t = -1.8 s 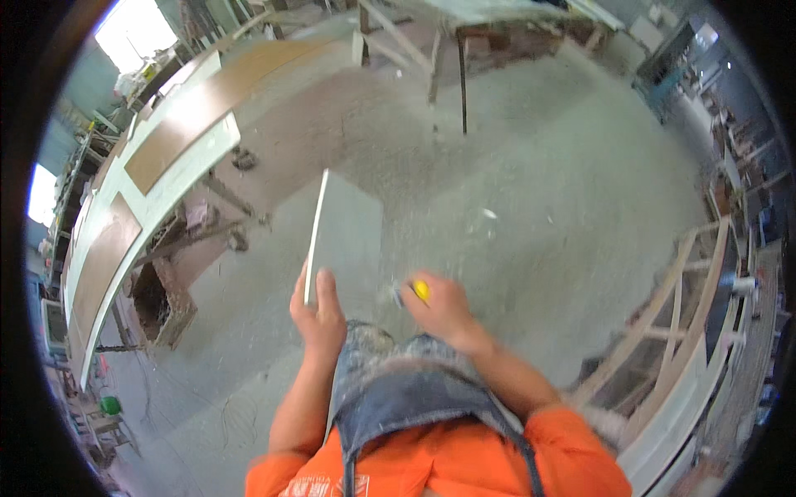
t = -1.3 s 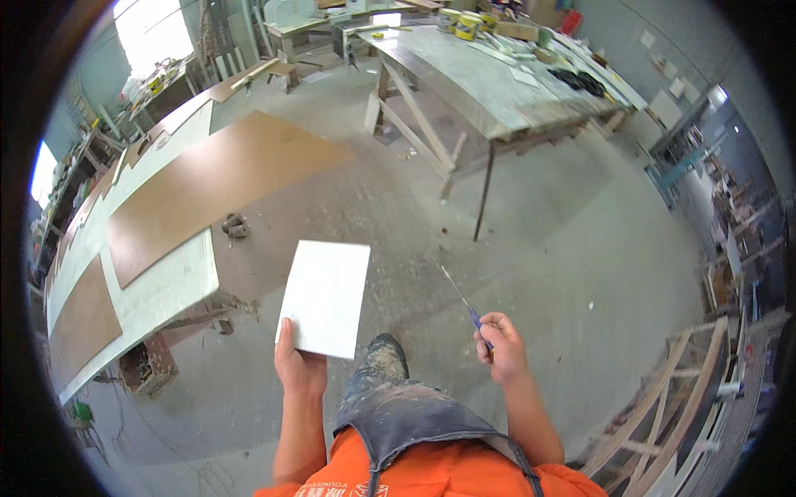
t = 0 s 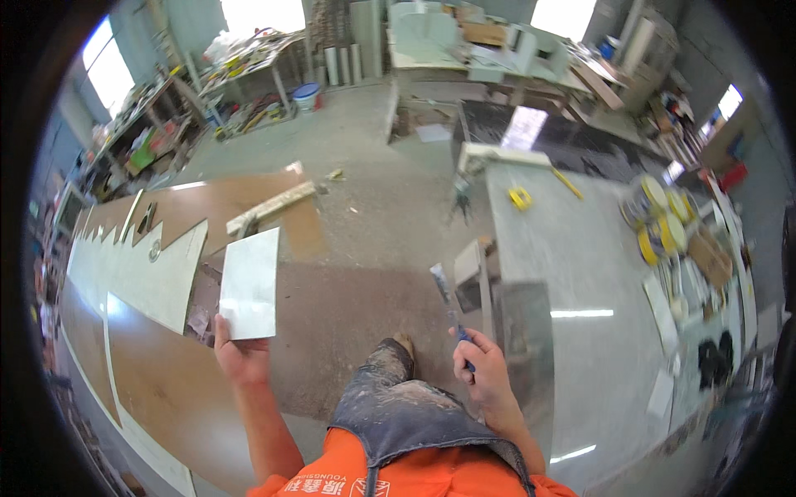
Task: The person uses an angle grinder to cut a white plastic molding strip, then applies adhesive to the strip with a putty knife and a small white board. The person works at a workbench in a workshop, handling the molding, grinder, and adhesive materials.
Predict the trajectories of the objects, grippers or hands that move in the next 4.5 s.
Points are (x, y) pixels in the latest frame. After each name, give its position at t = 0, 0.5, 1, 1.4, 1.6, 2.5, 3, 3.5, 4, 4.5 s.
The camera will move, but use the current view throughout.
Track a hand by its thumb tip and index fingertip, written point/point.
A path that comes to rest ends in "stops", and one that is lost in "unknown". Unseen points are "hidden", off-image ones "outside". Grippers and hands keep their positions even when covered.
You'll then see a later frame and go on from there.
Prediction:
small white board: (250, 285) (225, 175) (236, 135) (244, 99) (260, 82) (205, 77) (194, 81) (194, 89) (205, 100) (204, 101)
putty knife with blue and yellow handle: (453, 316) (395, 158) (404, 145) (317, 107) (300, 108) (222, 98) (199, 104) (201, 105) (209, 109) (209, 108)
left hand: (216, 318)/(230, 300) (208, 274)/(215, 266) (232, 207)/(232, 213) (251, 151)/(252, 152) (263, 118)/(268, 117) (213, 100)/(213, 104) (195, 102)/(195, 106) (199, 104)/(200, 107) (213, 105)/(214, 107) (212, 104)/(212, 106)
right hand: (461, 344)/(454, 331) (395, 173)/(399, 174) (401, 152)/(406, 151) (320, 105)/(322, 112) (301, 104)/(300, 112) (236, 86)/(236, 90) (215, 91)/(219, 92) (215, 87)/(218, 88) (212, 92)/(213, 91) (208, 94)/(207, 93)

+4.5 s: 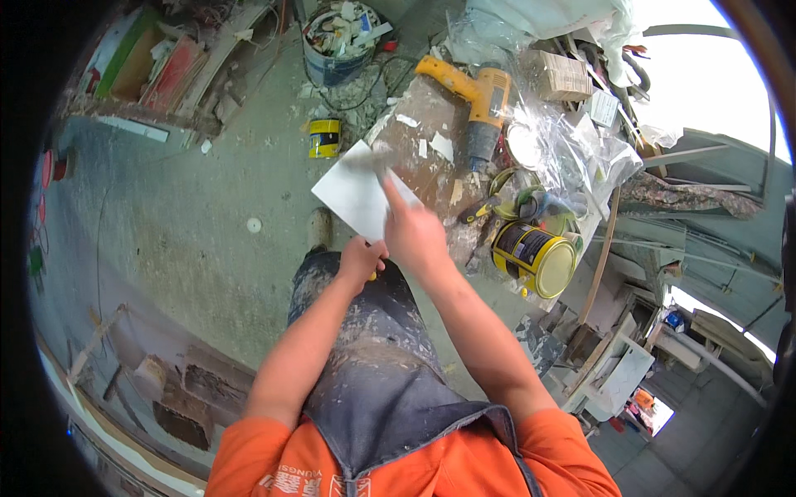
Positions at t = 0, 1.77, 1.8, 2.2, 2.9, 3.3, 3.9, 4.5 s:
small white board: (361, 193) (339, 208) (338, 209) (329, 294) hidden hidden hidden hidden
putty knife with blue and yellow handle: (372, 275) (327, 274) (326, 277) (305, 341) (60, 189) (94, 210) (388, 234) (389, 229)
grey wide-blade scraper: (378, 169) (467, 265) (476, 282) (453, 236) (296, 161) (359, 235) (410, 240) (410, 228)
left hand: (384, 242)/(382, 250) (329, 213)/(338, 226) (325, 214)/(336, 228) (291, 278)/(297, 272) unknown
right hand: (399, 226)/(395, 188) (477, 271)/(463, 240) (485, 286)/(468, 254) (468, 249)/(446, 210) (328, 195)/(333, 154) (364, 262)/(379, 229) (404, 276)/(414, 248) (405, 256)/(412, 227)

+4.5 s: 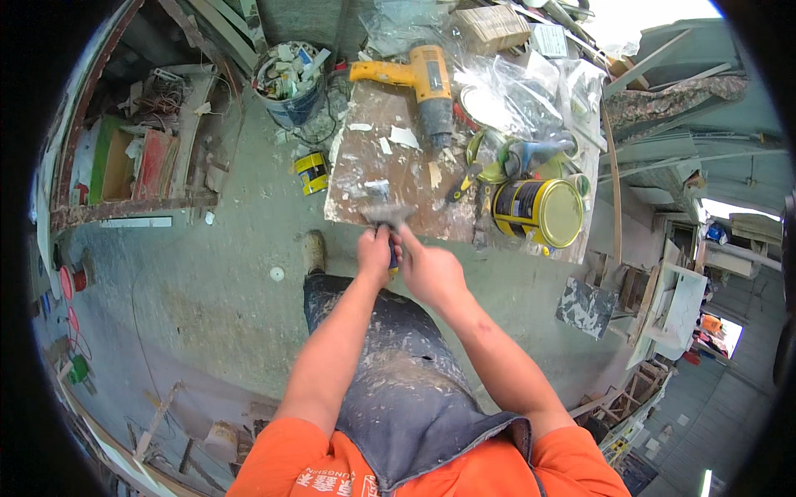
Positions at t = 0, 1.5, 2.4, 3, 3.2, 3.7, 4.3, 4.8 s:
putty knife with blue and yellow handle: (387, 232) (380, 220) (392, 234) (393, 230) (378, 232) (360, 273) (368, 309) (274, 248)
grey wide-blade scraper: (396, 222) (397, 175) (402, 206) (405, 183) (411, 179) (458, 227) (428, 191) (448, 190)
left hand: (387, 225)/(393, 235) (377, 222)/(387, 240) (396, 240)/(400, 246) (398, 238)/(400, 247) (376, 232)/(386, 243) (362, 299)/(356, 295) (364, 342)/(362, 336) (72, 257)/(79, 244)
right hand: (404, 251)/(403, 223) (409, 205)/(407, 179) (412, 248)/(409, 219) (414, 220)/(411, 194) (424, 213)/(423, 186) (504, 280)/(480, 246) (453, 245)/(447, 214) (296, 277)/(282, 254)

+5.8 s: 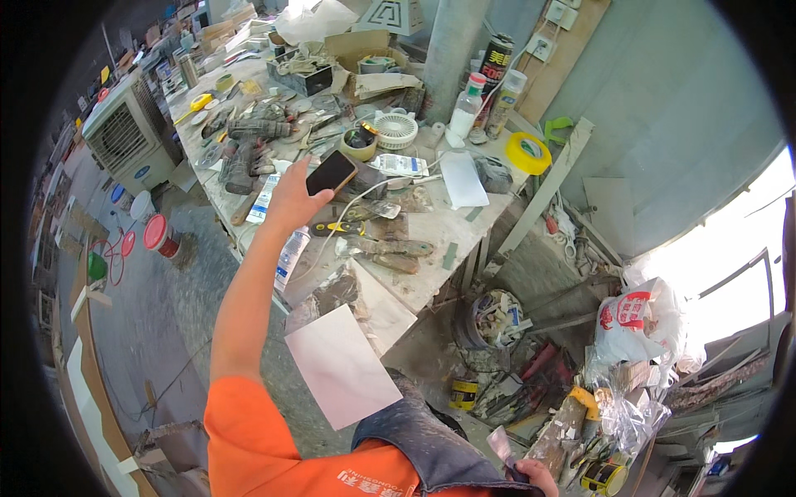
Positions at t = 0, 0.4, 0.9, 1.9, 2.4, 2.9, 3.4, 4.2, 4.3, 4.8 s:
putty knife with blue and yellow handle: (507, 457) (518, 446) (531, 430) (579, 486) outside outside outside outside outside (614, 488)
round gold can lid: (617, 480) (617, 480) (617, 480) (617, 480) (617, 480) (621, 480) (633, 473) (632, 472) (626, 478) (616, 483)
left hand: (323, 192)/(303, 159) (225, 269)/(224, 268) (339, 416)/(337, 414) (399, 395)/(388, 400) (591, 483)/(617, 469) (617, 488)/(627, 471) (633, 480)/(631, 471) (630, 483)/(630, 471) (622, 489)/(627, 473) (589, 485)/(592, 479)
right hand: (522, 463)/(518, 462) (544, 487)/(545, 489) (546, 433)/(544, 432) outside outside outside (603, 478)/(602, 474) outside outside outside/(614, 492)

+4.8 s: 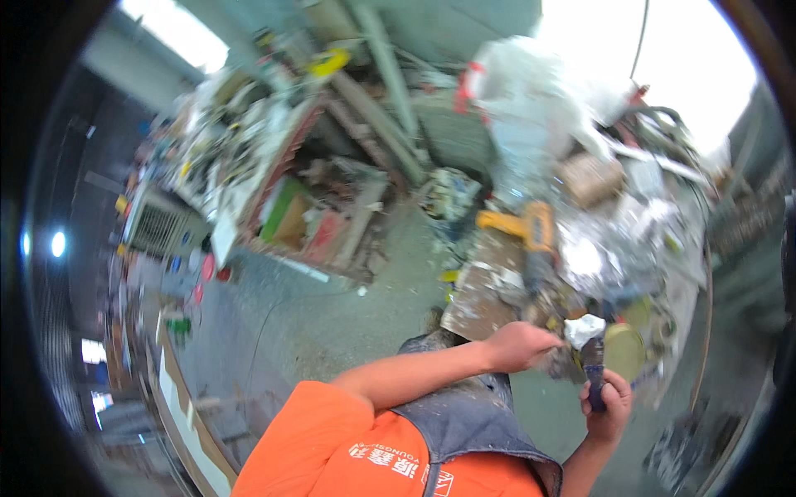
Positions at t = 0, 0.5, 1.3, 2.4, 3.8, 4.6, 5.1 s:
putty knife with blue and yellow handle: (592, 360) (320, 270) (247, 247) (281, 255) (267, 248) (227, 258) (239, 256)
white and blue squeeze tube: (208, 214) (208, 214) (208, 214) (210, 208) (202, 248) (198, 245) (197, 214)
left hand: (546, 354)/(553, 343) (239, 278)/(247, 270) (215, 275)/(223, 264) (214, 214)/(216, 209) (209, 246)/(213, 245) (208, 244)/(215, 241) (208, 222)/(210, 207)
right hand: (608, 386)/(599, 369) (329, 280)/(331, 274) (258, 258)/(251, 247) (277, 256)/(288, 242) (261, 267)/(271, 255) (229, 264)/(232, 265) (239, 263)/(244, 263)

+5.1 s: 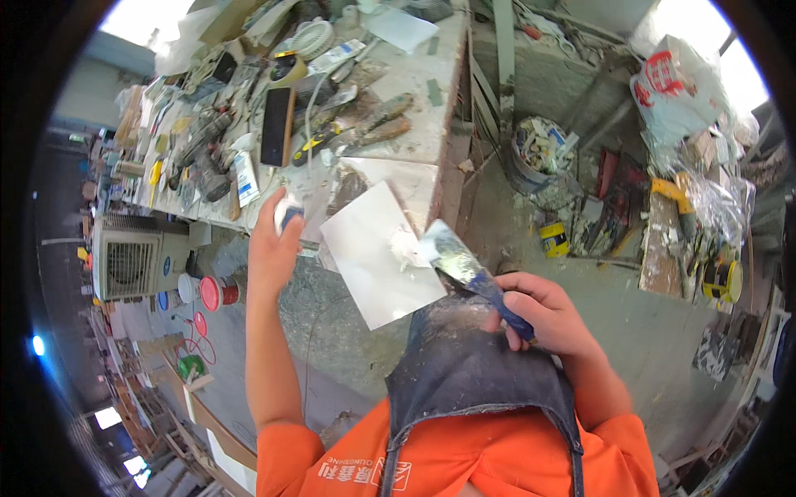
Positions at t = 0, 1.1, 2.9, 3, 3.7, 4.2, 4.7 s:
small white board: (382, 255) (324, 331) (146, 352) (144, 350) (127, 342) (128, 352) (141, 393)
putty knife with blue and yellow handle: (479, 281) (486, 319) (148, 341) (146, 337) (130, 319) (124, 339) (132, 372)
white and blue squeeze tube: (289, 214) (275, 222) hidden hidden hidden hidden hidden
left hand: (300, 223)/(288, 192) (344, 377)/(340, 341) (154, 366)/(156, 363) (152, 363)/(154, 359) (131, 346)/(135, 347) (127, 352)/(132, 355) (142, 393)/(146, 395)
right hand: (510, 296)/(490, 290) (518, 317)/(493, 316) (149, 335)/(148, 337) (145, 331)/(144, 332) (126, 314)/(130, 318) (122, 333)/(126, 337) (130, 370)/(132, 374)

